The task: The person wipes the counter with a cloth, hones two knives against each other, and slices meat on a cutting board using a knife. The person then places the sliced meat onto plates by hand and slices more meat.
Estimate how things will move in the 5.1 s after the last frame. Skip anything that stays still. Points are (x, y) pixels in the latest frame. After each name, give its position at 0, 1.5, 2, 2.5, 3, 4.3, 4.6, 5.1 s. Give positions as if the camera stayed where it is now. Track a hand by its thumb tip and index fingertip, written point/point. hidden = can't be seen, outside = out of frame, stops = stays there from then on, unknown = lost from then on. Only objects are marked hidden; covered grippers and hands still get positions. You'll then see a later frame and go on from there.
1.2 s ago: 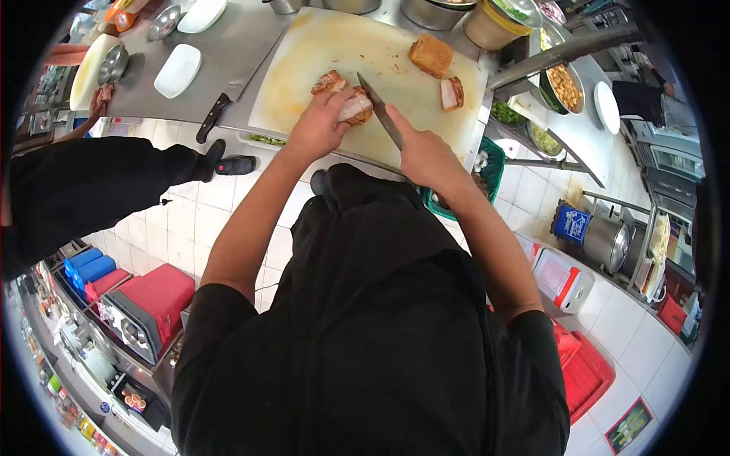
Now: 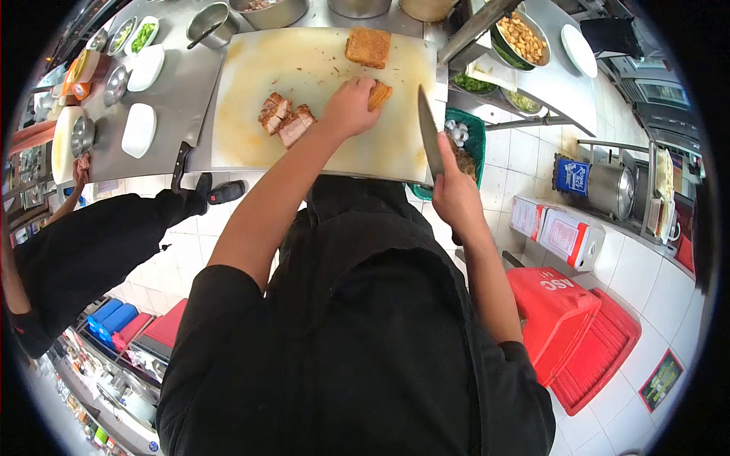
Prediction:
chef's knife with brown handle: (430, 137) (393, 114) (377, 104) (378, 101) (368, 117) (404, 121) (335, 118) (415, 109)
small chunk of roast pork: (376, 95) (370, 114) (371, 113) (370, 113) (370, 112) (369, 112) (299, 119) (279, 126)
larger bunch of pork belly slices: (297, 125) (297, 125) (297, 125) (297, 125) (297, 125) (297, 125) (292, 130) (284, 138)
left hand: (376, 109)/(370, 87) (374, 124)/(366, 105) (377, 115)/(374, 104) (374, 122)/(369, 99) (362, 132)/(358, 118) (359, 127)/(360, 106) (299, 138)/(295, 115) (271, 151)/(272, 121)
right hand: (442, 182)/(442, 137) (423, 153)/(403, 104) (412, 145)/(386, 100) (410, 133)/(387, 89) (398, 154)/(376, 107) (430, 151)/(414, 112) (368, 153)/(347, 110) (407, 154)/(419, 126)

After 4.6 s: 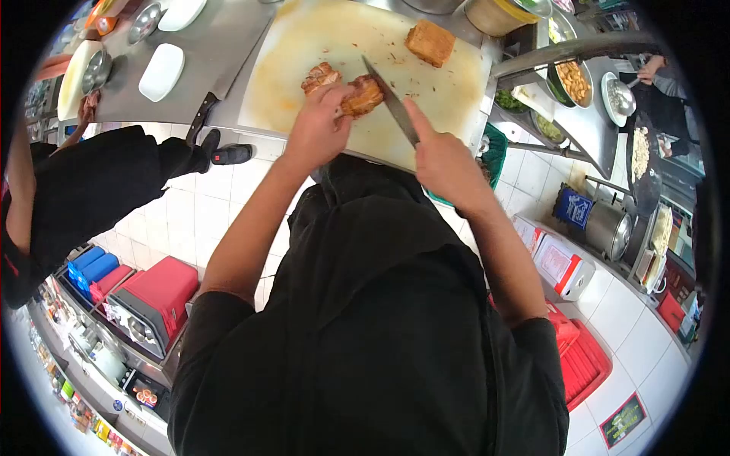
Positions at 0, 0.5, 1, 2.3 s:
chef's knife with brown handle: (394, 105) (465, 116) (447, 127) (447, 127)
small chunk of roast pork: (362, 96) (340, 99) (340, 104) (312, 78)
larger bunch of pork belly slices: (340, 108) (331, 112) (333, 114) (314, 90)
left hand: (350, 115)/(353, 90) (314, 122)/(324, 90) (313, 101)/(353, 87) (293, 83)/(324, 57)
right hand: (422, 148)/(410, 101) (448, 157)/(466, 133) (331, 131)/(377, 87) (303, 93)/(336, 53)

